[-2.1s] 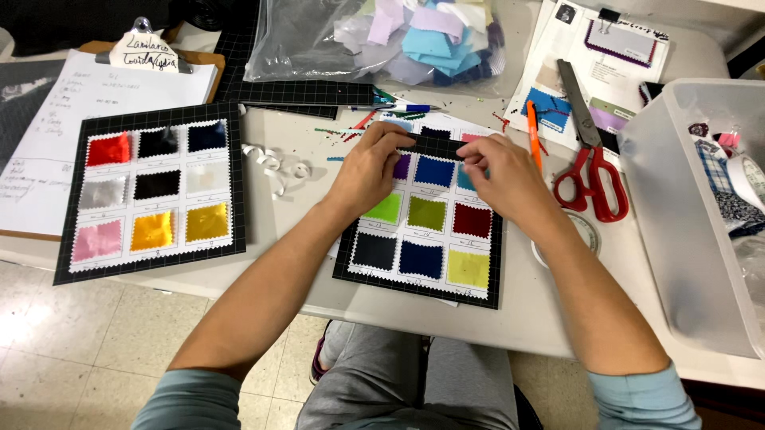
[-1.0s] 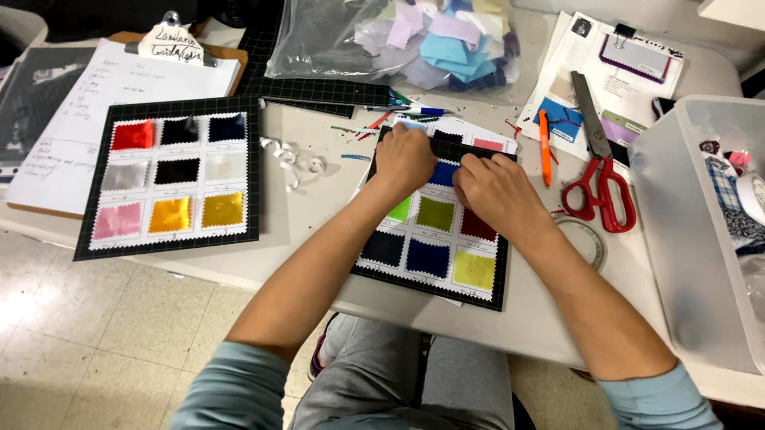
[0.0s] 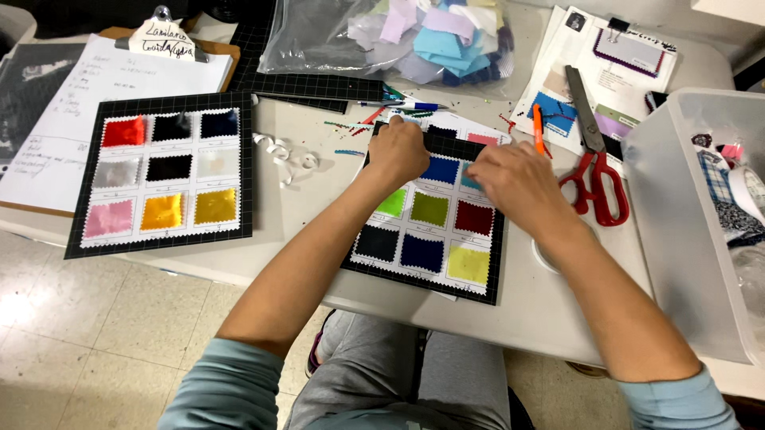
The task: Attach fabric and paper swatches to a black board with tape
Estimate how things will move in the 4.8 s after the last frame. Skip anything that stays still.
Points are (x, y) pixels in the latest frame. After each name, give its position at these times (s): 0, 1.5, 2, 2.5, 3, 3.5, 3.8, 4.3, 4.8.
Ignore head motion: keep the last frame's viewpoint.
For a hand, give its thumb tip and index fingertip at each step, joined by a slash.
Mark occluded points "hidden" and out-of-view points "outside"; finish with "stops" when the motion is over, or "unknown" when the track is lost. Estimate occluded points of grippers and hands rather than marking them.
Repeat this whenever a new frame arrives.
left hand: (418, 154)/(409, 138) (417, 148)/(421, 145) (410, 175)/(428, 167) (427, 182)/(440, 167) (420, 183)/(421, 165) (431, 182)/(435, 161) (428, 185)/(425, 160) (427, 186)/(426, 159) (428, 186)/(444, 173)
right hand: (471, 173)/(470, 177) (452, 185)/(446, 186) (487, 178)/(460, 167) (486, 183)/(458, 161) (461, 187)/(440, 167) (483, 191)/(457, 169) (481, 193)/(454, 178) (491, 190)/(464, 187) (482, 178)/(460, 176)

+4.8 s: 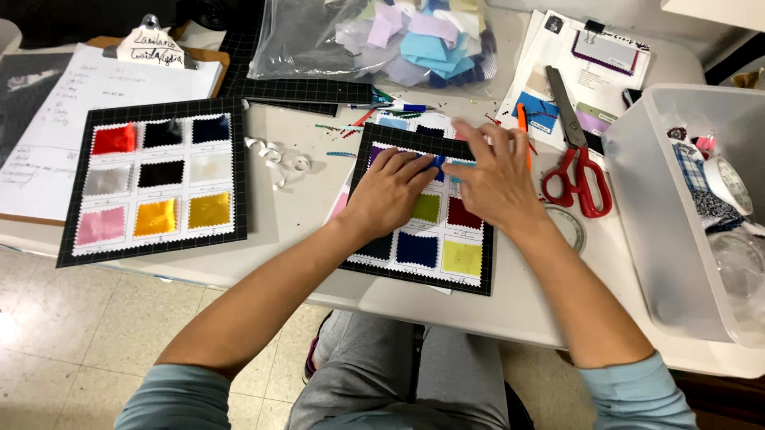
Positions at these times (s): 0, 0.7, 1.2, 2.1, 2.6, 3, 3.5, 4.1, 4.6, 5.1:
black board with purple, blue and green swatches: (423, 208) (425, 210) (423, 208) (423, 208) (421, 207) (420, 208) (420, 210) (431, 211) (427, 201) (421, 187)
left hand: (420, 186)/(435, 173) (421, 189)/(438, 176) (414, 191)/(432, 178) (416, 189)/(430, 179) (380, 173)/(396, 141) (384, 172)/(401, 156) (346, 182)/(349, 161) (362, 225)/(349, 191) (385, 181)/(371, 173) (348, 138)/(367, 136)
right hand: (471, 176)/(450, 175) (468, 180)/(444, 173) (487, 173)/(458, 163) (460, 174)/(439, 169) (449, 170)/(432, 177) (448, 181)/(427, 188) (507, 202)/(515, 166) (473, 194)/(485, 183) (495, 181)/(483, 179) (494, 176)/(492, 155)

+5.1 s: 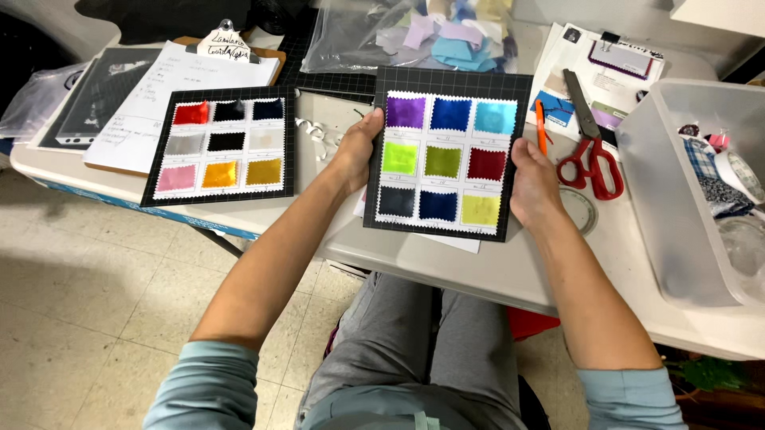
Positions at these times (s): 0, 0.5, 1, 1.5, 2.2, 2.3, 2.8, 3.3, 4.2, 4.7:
black board with purple, blue and green swatches: (445, 155) (450, 116) (412, 103) (349, 107) (305, 72) (307, 80) (321, 64) (268, 89) (317, 148) hidden
black board with red, black and gold swatches: (225, 143) (225, 143) (225, 143) (225, 143) (226, 141) (226, 142) (152, 94) (140, 83) (246, 137) (242, 133)
left hand: (384, 109)/(399, 111) (376, 109)/(392, 108) (334, 97)/(361, 104) (266, 104)/(271, 97) (216, 209)/(193, 152) (211, 204)/(192, 154) (124, 151)/(129, 126) (111, 153)/(126, 136) (225, 204)/(130, 141) (231, 202)/(165, 143)
right hand: (508, 136)/(508, 124) (533, 103)/(521, 93) (491, 78)/(483, 74) (412, 91)/(407, 86) (356, 68)/(353, 73) (357, 68)/(356, 72) (378, 62)/(372, 68) (314, 64)/(331, 62) (301, 104)/(292, 107) (295, 99)/(295, 103)

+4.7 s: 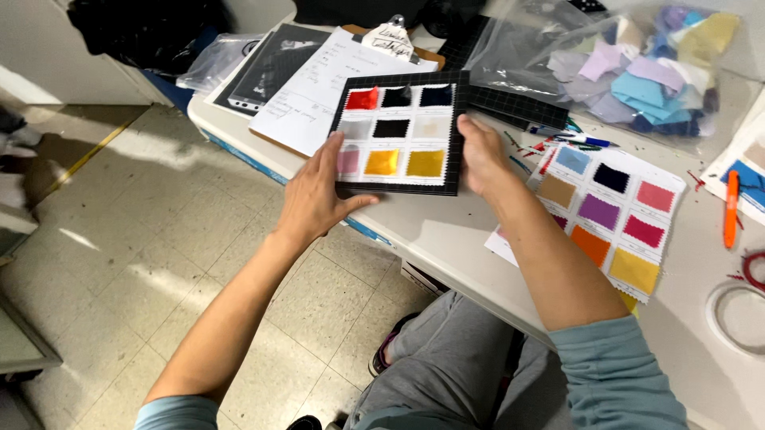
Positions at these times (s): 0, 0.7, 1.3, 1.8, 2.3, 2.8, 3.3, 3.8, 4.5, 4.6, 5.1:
black board with red, black and gold swatches: (392, 131) (383, 129) (364, 133) stops
blank black grid board: (508, 98) (508, 98) (508, 98) (520, 90) (543, 68) (541, 71) (547, 67) stops
clear plastic bag of fabric scraps: (610, 72) (610, 72) (610, 72) (610, 72) (640, 33) (631, 39) stops
left hand: (380, 203)/(341, 133) (373, 170)/(389, 150) (362, 205)/(399, 154) (503, 106)/(508, 101) (528, 109)/(531, 99) (531, 112)/(530, 90) (535, 107)/(533, 85) (540, 107)/(536, 77) (552, 103)/(545, 71) (552, 102)/(545, 71) (551, 93)/(541, 80)
right hand: (460, 112)/(454, 114) (441, 122)/(447, 118) (588, 158)/(603, 139) (562, 119)/(555, 111) (562, 126)/(581, 69) (568, 111)/(594, 77) (556, 113)/(594, 77) (554, 116)/(591, 72) (555, 114)/(593, 74) (556, 114)/(592, 73) (554, 112)/(586, 73)

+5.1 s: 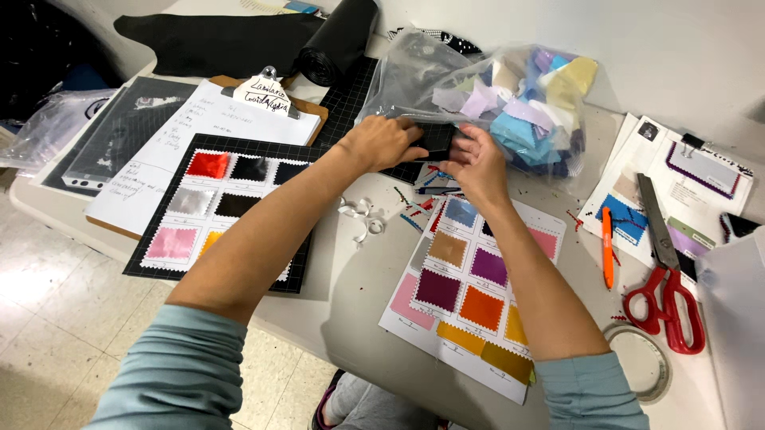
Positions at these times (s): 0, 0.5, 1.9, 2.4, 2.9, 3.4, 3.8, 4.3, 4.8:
blank black grid board: (422, 125) (405, 117) (396, 160) (396, 158) (412, 157) (415, 147) (484, 173) (505, 246) (493, 233)
clear plastic bag of fabric scraps: (484, 98) (493, 92) (555, 158) stops
left hand: (428, 151)/(419, 134) (384, 135)/(387, 110) (308, 194)/(319, 178) (299, 191)/(322, 172) (311, 185)/(331, 165) (315, 179)/(333, 158) (327, 182)/(309, 148) (465, 195)/(445, 207) (410, 204)/(421, 187)
right hand: (436, 167)/(460, 126) (456, 101)/(453, 103) (462, 204)/(484, 173) (464, 198)/(474, 176) (494, 196)/(505, 168) (448, 251)/(479, 208) (640, 183)/(657, 149) outside/(706, 58) (505, 211)/(555, 160)

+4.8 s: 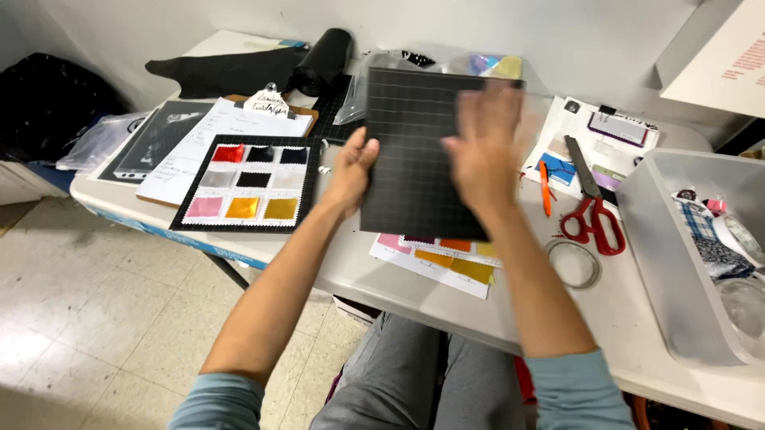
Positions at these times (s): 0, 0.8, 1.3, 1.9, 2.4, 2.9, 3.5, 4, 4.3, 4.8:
blank black grid board: (436, 153) (359, 153) (376, 163) (380, 165) (377, 161) (244, 150) (294, 153) (461, 235) (446, 238) (446, 238)
white card with pink, purple and orange swatches: (454, 240) (454, 240) (467, 212) (459, 210) (448, 207) (372, 158) (410, 179) (593, 143) (498, 136) (433, 114)
left hand: (378, 141)/(385, 130) (367, 169)/(376, 172) (381, 190)/(385, 186) (385, 195)/(385, 189) (372, 187)/(374, 186) (265, 155)/(282, 155) (308, 163)/(317, 164) (412, 206)/(409, 190) (410, 154)/(407, 140) (433, 141)/(426, 132)
right hand: (445, 141)/(466, 95) (521, 203)/(526, 197) (504, 208)/(509, 203) (508, 212)/(508, 201) (482, 205)/(491, 206) (422, 141)/(410, 136) (479, 155)/(489, 166) (667, 162)/(663, 163) (554, 168)/(552, 163) (497, 177)/(497, 170)

